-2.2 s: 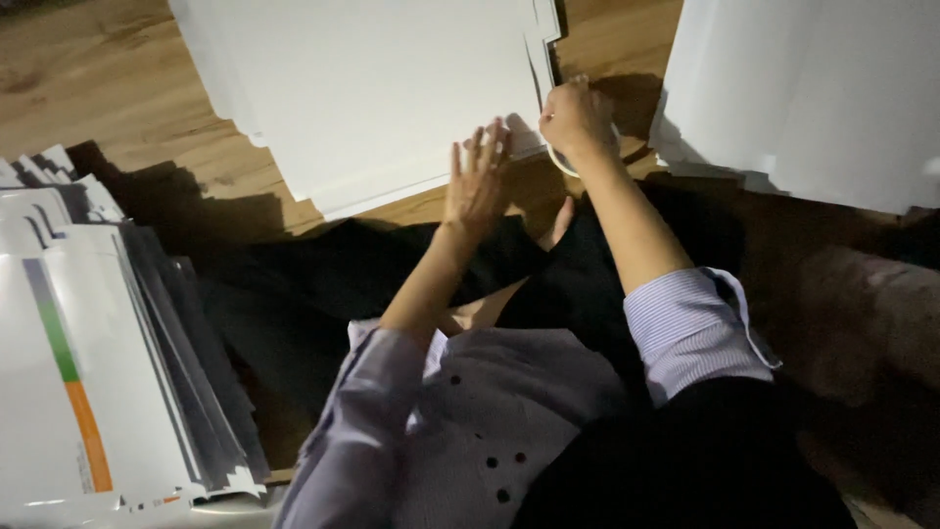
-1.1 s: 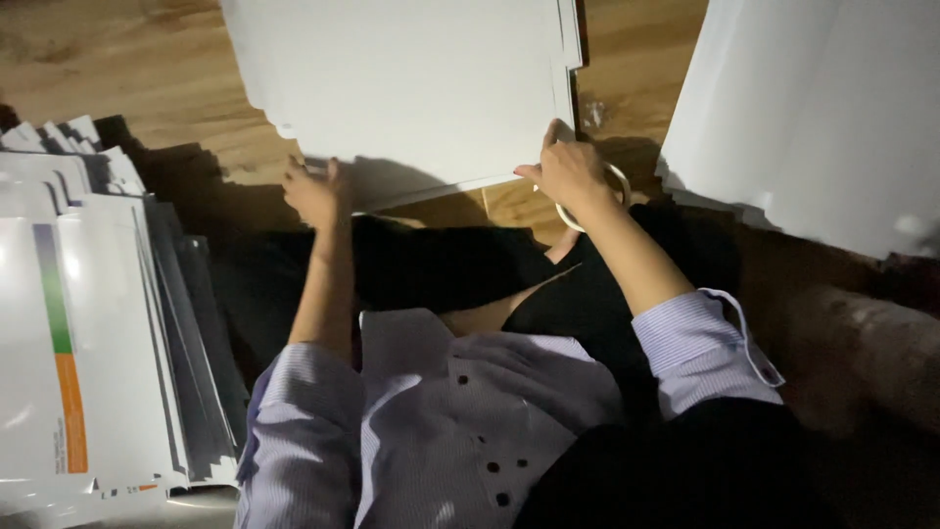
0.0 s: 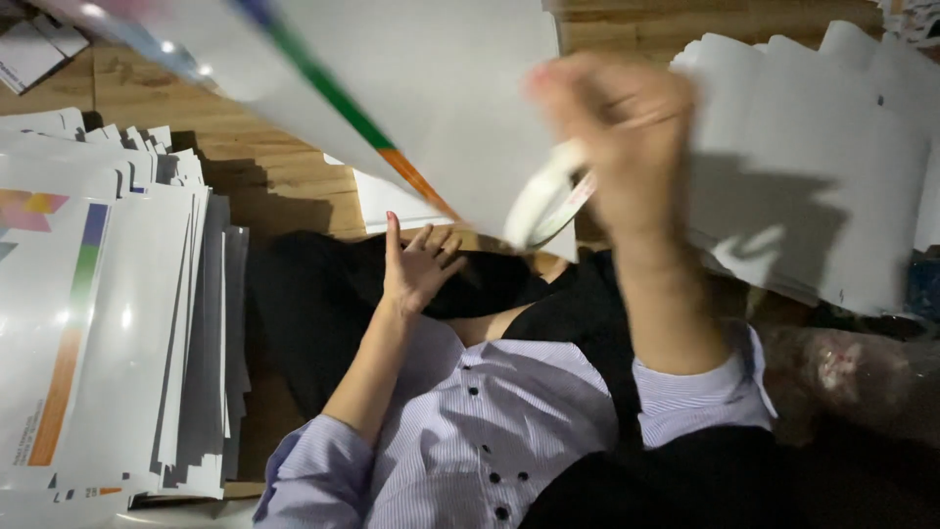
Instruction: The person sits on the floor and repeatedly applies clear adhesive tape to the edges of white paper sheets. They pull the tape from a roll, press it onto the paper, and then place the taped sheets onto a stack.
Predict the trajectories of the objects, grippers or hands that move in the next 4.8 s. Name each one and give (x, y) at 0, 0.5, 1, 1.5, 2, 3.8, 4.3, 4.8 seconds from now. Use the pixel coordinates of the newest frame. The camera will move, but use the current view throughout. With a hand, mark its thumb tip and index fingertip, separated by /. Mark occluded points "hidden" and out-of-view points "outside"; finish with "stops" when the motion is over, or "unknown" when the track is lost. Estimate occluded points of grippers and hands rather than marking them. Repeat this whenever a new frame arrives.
roll of white tape: (549, 197) (520, 187) (484, 241) (475, 244) (359, 242) (470, 237) (503, 238) (484, 240)
white sheet with colorful printed front: (382, 81) (152, 144) (99, 225) (46, 305) (36, 241) (168, 228) (12, 344) (115, 321)
left hand: (383, 216)/(427, 219) (22, 226)/(23, 211) unknown
right hand: (531, 77)/(529, 96) (527, 122)/(520, 132) (463, 205)/(467, 211) (442, 213)/(448, 219) (335, 222)/(326, 207) (443, 210)/(438, 180) (482, 219)/(486, 215) (458, 226)/(460, 227)

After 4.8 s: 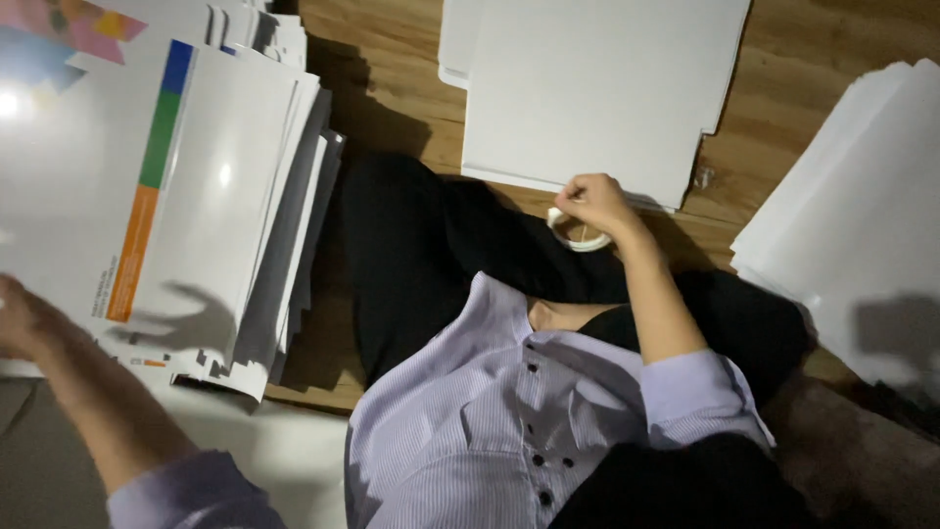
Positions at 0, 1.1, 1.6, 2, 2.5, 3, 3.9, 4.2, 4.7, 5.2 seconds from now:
roll of white tape: (582, 228) (486, 177) (477, 173) (476, 172) (478, 166) (482, 168) (705, 206) (717, 227) (701, 235) (699, 236)
left hand: outside (489, 235)/(472, 189) (492, 231)/(475, 178) (492, 230)/(474, 175) (445, 159)/(444, 161) (452, 146)/(444, 155) (459, 155)/(443, 147) (458, 163)/(444, 156) stops
right hand: (558, 202)/(560, 204) (477, 158)/(481, 157) (474, 152)/(476, 154) (474, 150)/(473, 152) (467, 139)/(473, 151) (487, 147)/(481, 152) (683, 190)/(682, 190) (697, 201)/(697, 205) (685, 200)/(688, 203) (684, 199)/(687, 205)

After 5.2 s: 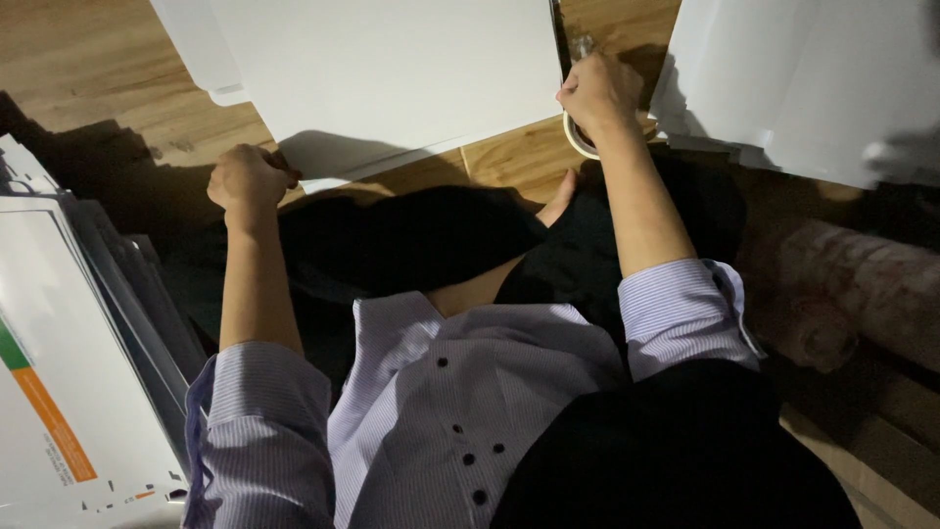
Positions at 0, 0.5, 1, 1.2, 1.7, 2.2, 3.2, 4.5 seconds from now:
roll of white tape: (592, 129) (591, 130) (587, 128) (585, 129) (593, 125) (630, 98) (603, 144) (590, 135)
white sheet with colorful printed front: (385, 59) (385, 59) (385, 59) (385, 59) (385, 59) (385, 59) (391, 27) (388, 23)
left hand: (295, 183)/(284, 174) (298, 178)/(278, 175) (479, 159)/(474, 106) (449, 178)/(394, 131) (493, 162)/(504, 115) (540, 141)/(551, 101) (282, 136)/(276, 137) (249, 94)/(266, 70)
right hand: (559, 93)/(564, 100) (561, 91)/(564, 100) (560, 88)/(573, 92) (558, 89)/(564, 90) (558, 87)/(568, 91) (568, 89)/(571, 95) (509, 130)/(552, 76) (509, 116)/(548, 69)

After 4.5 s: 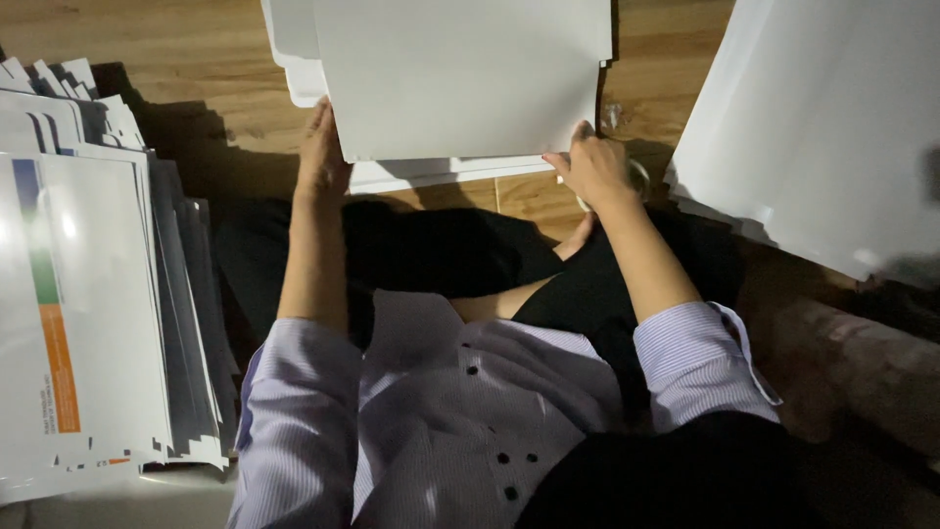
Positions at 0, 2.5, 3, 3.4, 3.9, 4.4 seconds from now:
roll of white tape: (614, 182) (562, 166) (427, 203) (408, 202) (377, 195) (361, 188)
white sheet with colorful printed front: (463, 59) (38, 359) stops
left hand: (336, 94)/(352, 79) (55, 325)/outside (409, 270)/(401, 245) (419, 268)/(411, 245) (413, 263)/(405, 243) (414, 263)/(404, 241)
right hand: (545, 155)/(584, 123) (500, 116)/(537, 76) (396, 176)/(400, 171) (377, 178)/(381, 172) (354, 168)/(354, 167) (348, 165)/(346, 168)

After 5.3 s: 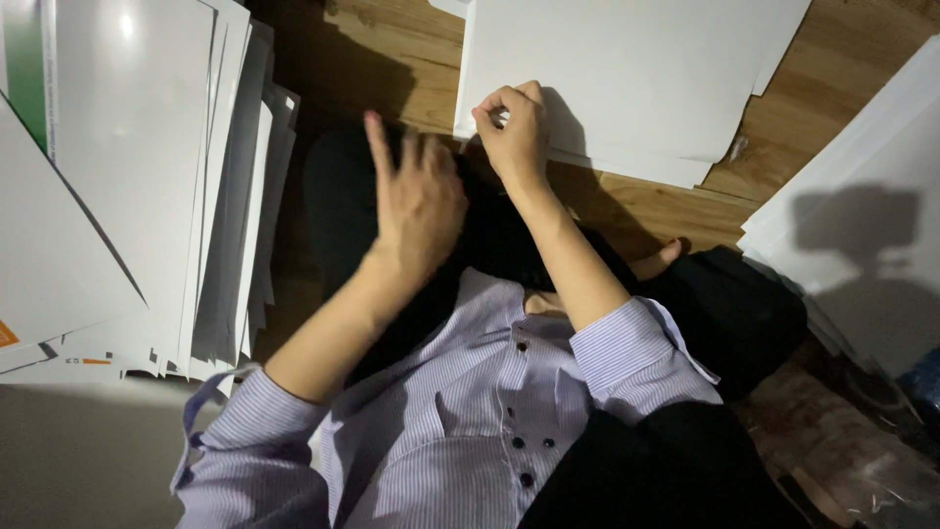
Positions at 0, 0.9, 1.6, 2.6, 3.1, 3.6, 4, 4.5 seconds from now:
roll of white tape: (496, 140) hidden (763, 189) (744, 202) (734, 194) (708, 191) (696, 196) (688, 195)
left hand: (457, 182)/(440, 152) (455, 155)/(451, 122) (454, 168)/(457, 113) (440, 153)/(458, 112) (416, 133)/(425, 97) (493, 145)/(482, 80) (550, 173)/(535, 110) (499, 121)/(447, 91)
right hand: (479, 111)/(483, 116) (472, 108)/(482, 75) (744, 166)/(749, 172) (734, 158)/(738, 164) (737, 152)/(735, 154) (701, 151)/(705, 152) (693, 152)/(693, 157) (686, 148)/(687, 154)

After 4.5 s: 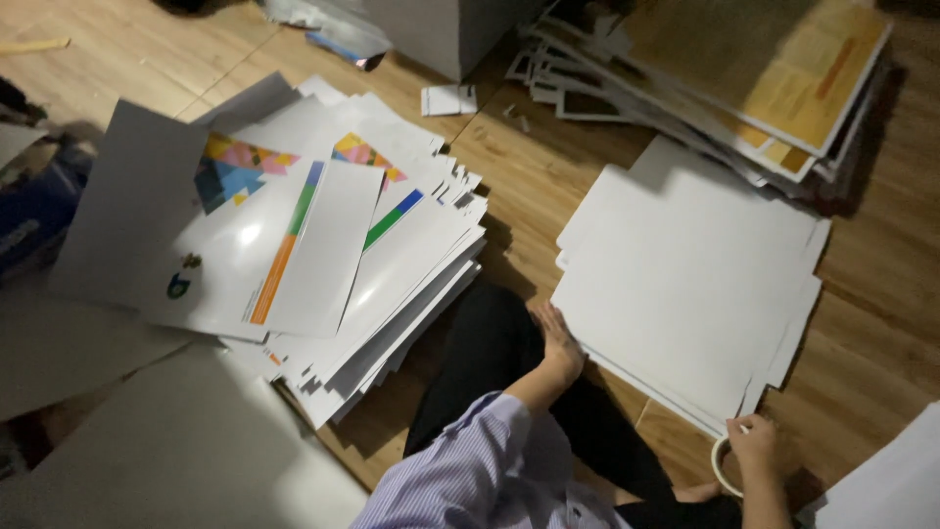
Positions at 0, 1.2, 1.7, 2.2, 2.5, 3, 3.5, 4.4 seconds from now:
roll of white tape: (737, 464) (745, 456) (742, 462) (767, 474) (765, 458) (759, 480) (739, 477) (834, 395)
white sheet with colorful printed front: (687, 276) (687, 276) (687, 276) (687, 276) (687, 276) (687, 276) (677, 272) (678, 224)
left hand: (585, 340)/(559, 308) (665, 443)/(692, 394) (642, 389)/(642, 341) (691, 442)/(722, 423) (713, 433)/(717, 416) (680, 409)/(683, 395) (559, 292)/(552, 290) (539, 299)/(551, 294)
right hand: (730, 419)/(733, 427) (741, 415)/(739, 420) (742, 419)/(740, 419) (737, 424)/(734, 425) (699, 418)/(716, 417) (727, 402)/(775, 397) (681, 407)/(714, 398) (900, 305)/(895, 339)

